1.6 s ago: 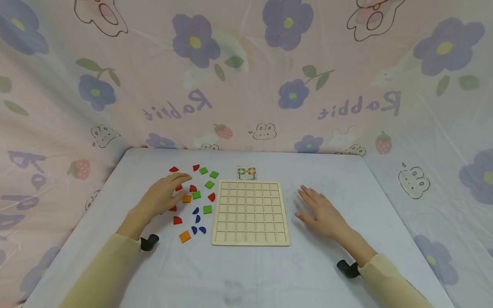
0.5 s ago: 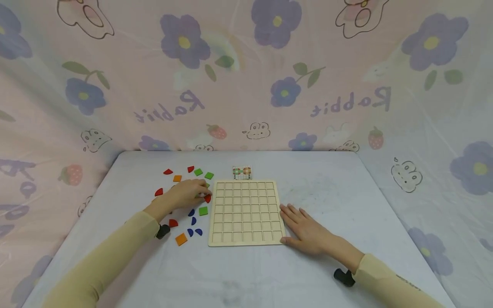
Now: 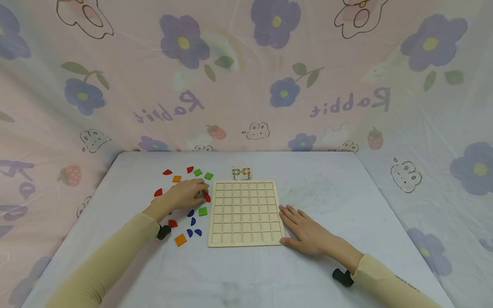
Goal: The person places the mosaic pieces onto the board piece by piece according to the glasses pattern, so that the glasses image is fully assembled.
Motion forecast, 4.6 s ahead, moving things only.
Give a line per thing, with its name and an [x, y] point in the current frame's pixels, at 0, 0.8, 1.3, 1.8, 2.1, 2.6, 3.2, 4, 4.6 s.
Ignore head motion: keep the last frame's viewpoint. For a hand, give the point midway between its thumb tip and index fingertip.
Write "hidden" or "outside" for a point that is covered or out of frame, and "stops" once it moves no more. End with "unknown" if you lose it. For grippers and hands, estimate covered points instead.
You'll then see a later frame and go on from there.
red quarter-circle tile: [207, 198] [222, 186] [247, 183] [263, 187] [268, 190] stops
left hand: [208, 199] [223, 189] [247, 185] [264, 190] [268, 192] [271, 193] [272, 193] [259, 181] [209, 171]

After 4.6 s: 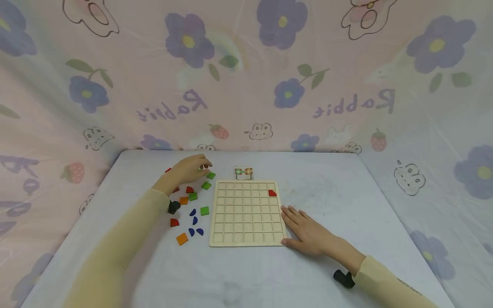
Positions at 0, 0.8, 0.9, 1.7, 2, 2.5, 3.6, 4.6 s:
orange square tile: [179, 178] [179, 178] [179, 178] [180, 178] [188, 175] [211, 175] [251, 181] [263, 191]
left hand: [212, 171] [180, 179] [179, 179] [180, 178] [189, 177] [212, 177] [253, 184] [266, 192]

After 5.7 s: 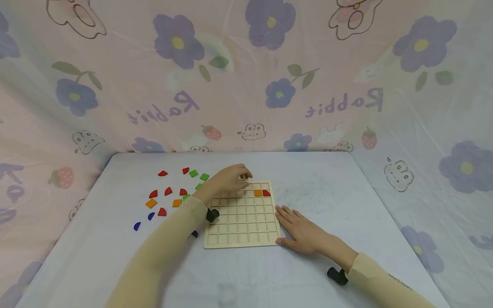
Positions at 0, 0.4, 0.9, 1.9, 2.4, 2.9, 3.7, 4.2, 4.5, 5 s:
red quarter-circle tile: [168, 192] [168, 192] [168, 192] [168, 190] [168, 190] [169, 189] [190, 181] [212, 180] [223, 182] [237, 185]
left hand: [252, 182] [223, 171] [189, 173] [170, 193] [170, 193] [171, 192] [192, 184] [214, 183] [226, 184] [240, 187]

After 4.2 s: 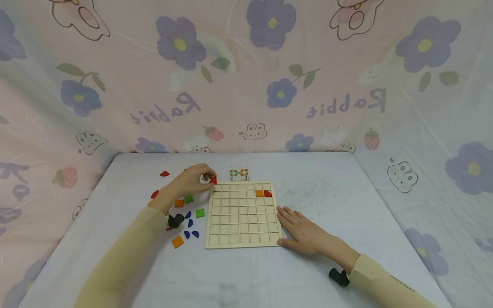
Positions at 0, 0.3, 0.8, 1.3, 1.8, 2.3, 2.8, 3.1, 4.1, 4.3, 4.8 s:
red quarter-circle tile: [213, 181] [224, 182] [239, 185] [249, 189] [250, 191] stops
left hand: [215, 183] [227, 184] [241, 187] [252, 191] [254, 194] [256, 195] [255, 195] [255, 194] [210, 182] [200, 186] [183, 203]

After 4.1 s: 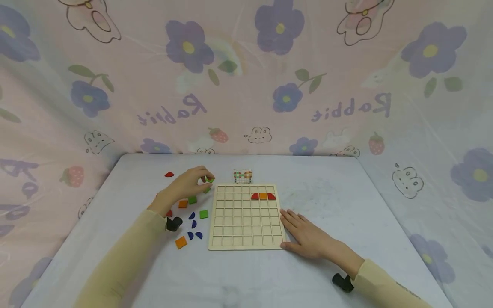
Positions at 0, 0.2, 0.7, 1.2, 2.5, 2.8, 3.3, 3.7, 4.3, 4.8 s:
orange square tile: [183, 204] [183, 204] [183, 204] [183, 204] [216, 195] [232, 194] [250, 200] [255, 204] stops
left hand: [214, 184] [204, 187] [187, 204] [183, 207] [216, 197] [232, 196] [251, 202] [256, 206] stops

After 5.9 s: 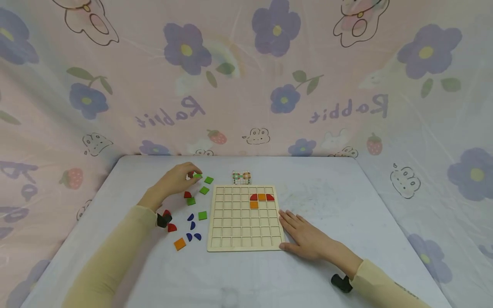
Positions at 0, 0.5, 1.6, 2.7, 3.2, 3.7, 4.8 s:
red quarter-circle tile: [168, 176] [168, 176] [169, 177] [173, 178] [178, 180] [180, 181] [212, 181]
left hand: [201, 178] [171, 175] [169, 178] [173, 181] [177, 182] [180, 183] [213, 183]

